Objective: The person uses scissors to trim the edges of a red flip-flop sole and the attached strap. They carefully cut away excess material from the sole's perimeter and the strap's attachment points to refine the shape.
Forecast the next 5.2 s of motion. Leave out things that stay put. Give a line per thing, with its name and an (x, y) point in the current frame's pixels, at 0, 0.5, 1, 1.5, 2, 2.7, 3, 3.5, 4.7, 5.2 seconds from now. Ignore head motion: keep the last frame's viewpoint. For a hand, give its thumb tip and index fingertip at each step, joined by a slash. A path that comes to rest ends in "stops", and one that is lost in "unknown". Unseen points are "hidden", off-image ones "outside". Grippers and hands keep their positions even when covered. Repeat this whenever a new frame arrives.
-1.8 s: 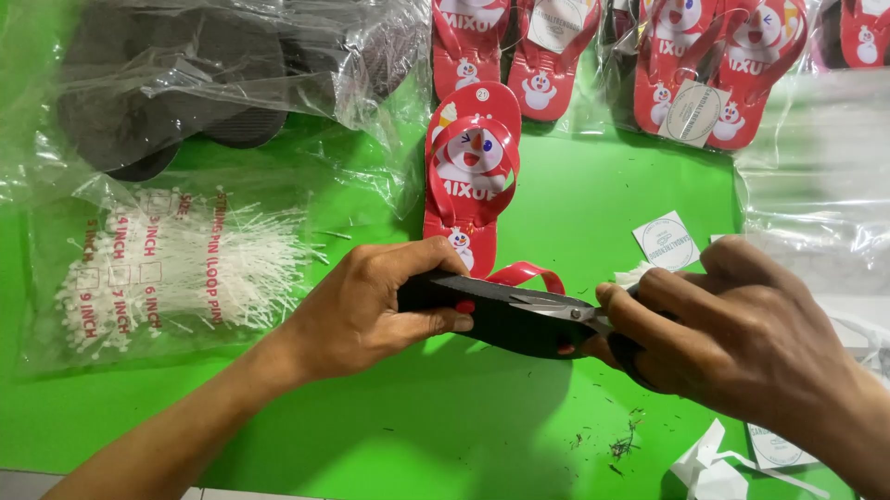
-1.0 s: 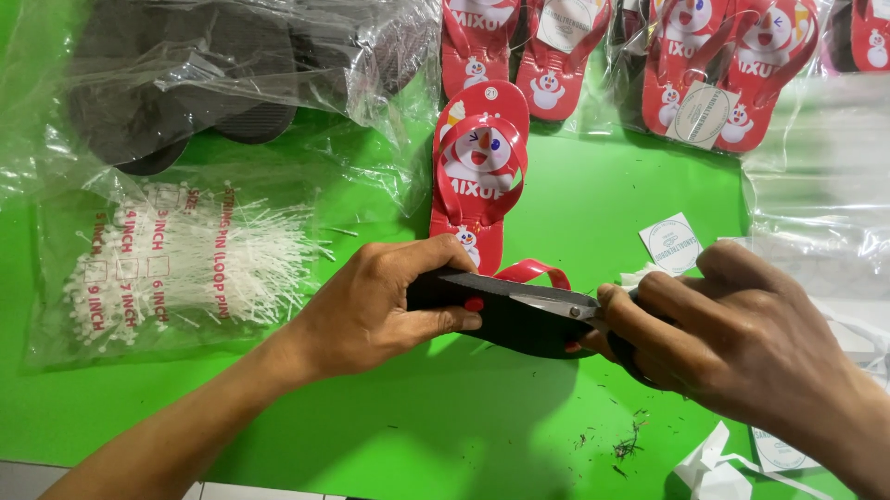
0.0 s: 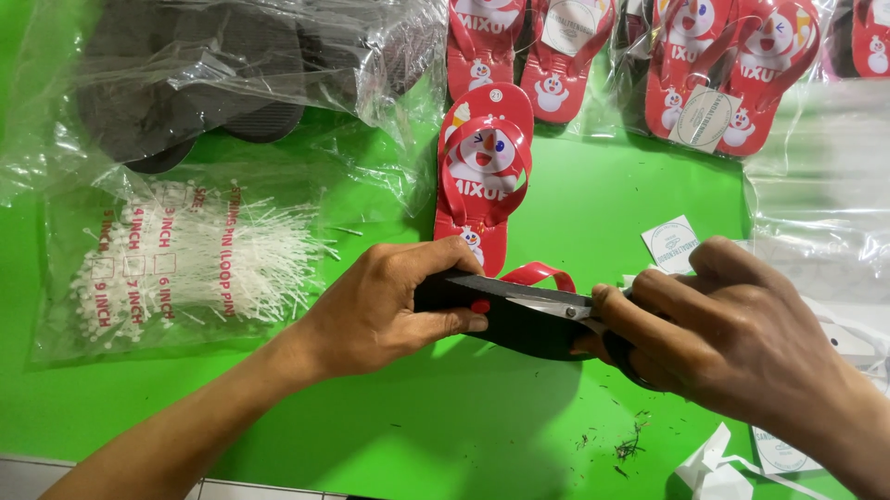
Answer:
black-handled scissors: (581, 315) (578, 312) (575, 310) (569, 313) (570, 312) (568, 316) (566, 316) (568, 312) (556, 314) (550, 309)
right hand: (601, 335)/(603, 298) (586, 346)/(599, 301) (586, 345)/(593, 295) (577, 337)/(593, 301) (588, 337)/(589, 295) (584, 340)/(585, 294) (574, 343)/(587, 299) (571, 353)/(577, 292) (564, 338)/(571, 293) (557, 338)/(569, 293)

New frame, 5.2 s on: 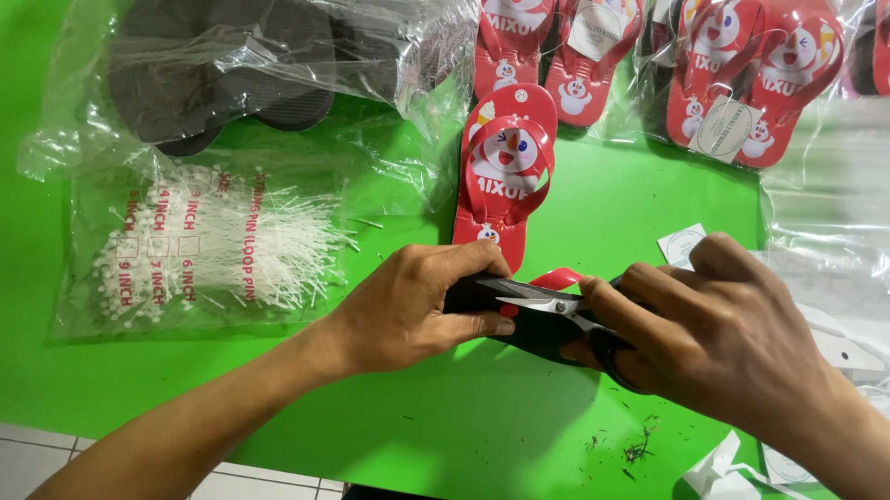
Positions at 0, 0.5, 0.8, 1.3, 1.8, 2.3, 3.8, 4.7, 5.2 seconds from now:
red flip-flop with black sole: (540, 315) (540, 315) (540, 316) (540, 316) (541, 316) (541, 314) (565, 273) (572, 274) (574, 282)
black-handled scissors: (570, 308) (571, 311) (568, 307) (569, 310) (565, 308) (584, 305) (742, 208) (754, 207) (768, 212)
left hand: (514, 331)/(496, 295) (513, 328)/(496, 295) (512, 331)/(496, 295) (512, 331)/(497, 294) (513, 331)/(499, 297) (511, 330)/(498, 293) (530, 309)/(528, 300) (523, 332)/(525, 232) (519, 318)/(507, 299)
right hand: (576, 337)/(591, 293) (581, 334)/(591, 291) (569, 332)/(591, 294) (579, 336)/(589, 299) (570, 338)/(584, 294) (582, 331)/(595, 295) (684, 259)/(686, 211) (683, 255)/(695, 214) (695, 261)/(706, 214)

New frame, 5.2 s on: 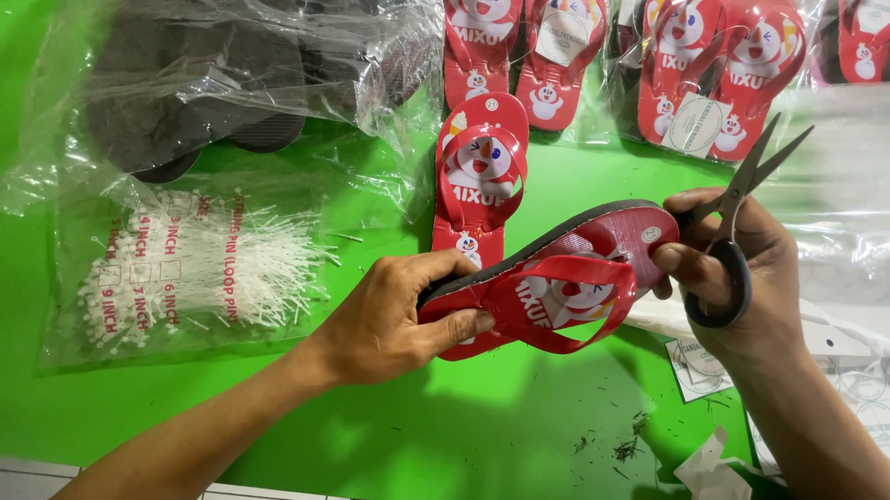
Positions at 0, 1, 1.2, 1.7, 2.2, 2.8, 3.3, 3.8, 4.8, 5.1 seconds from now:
red flip-flop with black sole: (548, 283) (589, 233) (632, 211) (577, 190) (566, 200) stops
black-handled scissors: (730, 204) (709, 188) (739, 147) (664, 137) (668, 150) (632, 168) (649, 166) (649, 168) (603, 259) (589, 278)
left hand: (492, 322)/(481, 304) (506, 342)/(505, 286) (498, 320)/(489, 276) (465, 299)/(469, 237) (471, 295)/(471, 245) stops
right hand: (664, 256)/(673, 210) (669, 246)/(662, 204) (689, 178)/(697, 148) (627, 157)/(633, 142) (628, 176)/(646, 145) (597, 211)/(616, 167) (608, 198)/(619, 164) (610, 203)/(618, 170) (599, 298)/(599, 241) (605, 294)/(578, 258)

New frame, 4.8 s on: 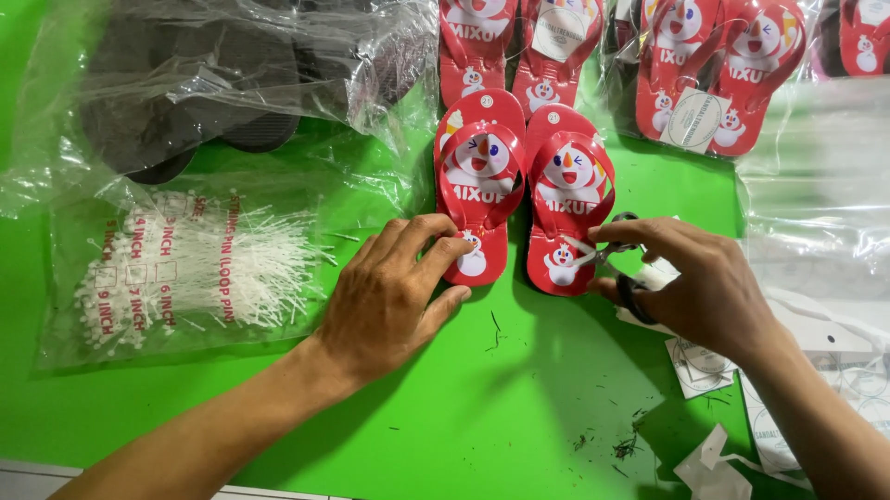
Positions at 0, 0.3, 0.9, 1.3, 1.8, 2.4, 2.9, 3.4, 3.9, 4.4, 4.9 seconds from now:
red flip-flop with black sole: (567, 199) (567, 199) (567, 199) (567, 199) (567, 199) (573, 200) (616, 192) (544, 280) (518, 280) (511, 295) (489, 303)
black-handled scissors: (601, 257) (587, 276) (590, 278) (610, 272) (707, 240) (709, 208) (692, 262) (639, 337) (665, 300) (659, 323) (608, 309)
left hand: (466, 295)/(466, 243) (466, 296)/(467, 243) (466, 296)/(467, 245) (470, 294)/(469, 245) (509, 268)/(503, 218) (553, 132)/(571, 129) (569, 172)/(575, 147) (565, 330)/(543, 194) (490, 332)/(488, 270) (487, 336)/(481, 266) (460, 308)/(473, 278)
right hand: (597, 296)/(596, 238) (604, 292)/(575, 256) (584, 302)/(585, 259) (598, 309)/(606, 261) (677, 292)/(700, 216) (687, 254)/(710, 207) (643, 310)/(677, 242) (631, 323)/(651, 318) (617, 323)/(670, 261) (612, 335)/(655, 281) (606, 365)/(615, 291)

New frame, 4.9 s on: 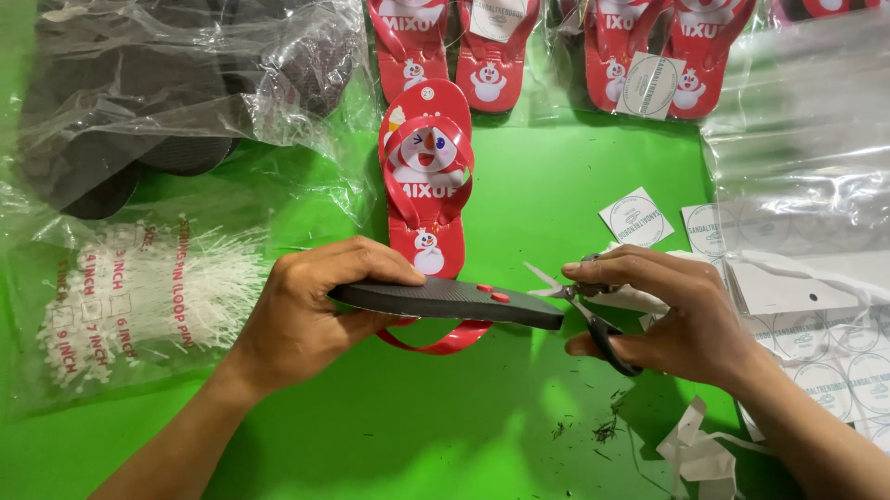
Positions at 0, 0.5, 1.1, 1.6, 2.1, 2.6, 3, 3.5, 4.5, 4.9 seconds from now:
red flip-flop with black sole: (446, 301) (426, 297) stops
black-handled scissors: (570, 294) (554, 324) (553, 330) (550, 332) (546, 334) (546, 333) (544, 333) (543, 332) (538, 333) (534, 333)
left hand: (412, 311)/(419, 280) (381, 303)/(391, 281) (382, 301)/(391, 280) (384, 303)/(391, 280) (387, 300)/(390, 278) (382, 299)/(389, 278) (383, 300)/(390, 279) (387, 300)/(390, 278) (392, 302)/(390, 282) (394, 303)/(391, 283)
right hand: (574, 351)/(574, 275) (568, 363)/(559, 305) (568, 363)/(560, 312) (574, 357)/(558, 314) (564, 358)/(554, 313) (555, 360)/(552, 313) (553, 354)/(552, 313) (558, 350)/(554, 314) (549, 352)/(546, 313) (550, 350)/(544, 313)

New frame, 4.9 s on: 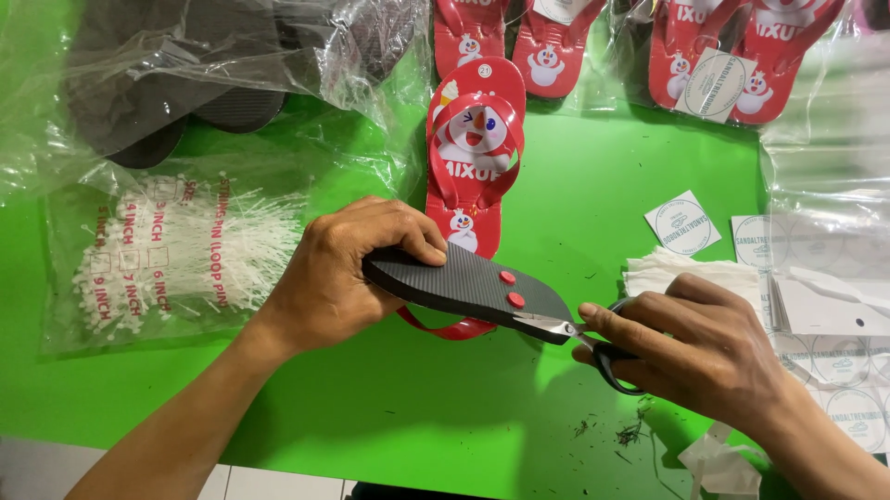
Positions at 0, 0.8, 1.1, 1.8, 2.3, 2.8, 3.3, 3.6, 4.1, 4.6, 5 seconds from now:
black-handled scissors: (572, 329) (566, 327) (565, 326) (563, 324) stops
right hand: (585, 348)/(586, 310) (578, 345)/(578, 309) (576, 344)/(574, 306) (571, 344)/(572, 306) (575, 339)/(569, 303) (572, 335)/(564, 301) (577, 338)/(565, 303) (579, 340)/(564, 302) (574, 338)/(563, 303) (582, 346)/(564, 304) (610, 372)/(567, 306)

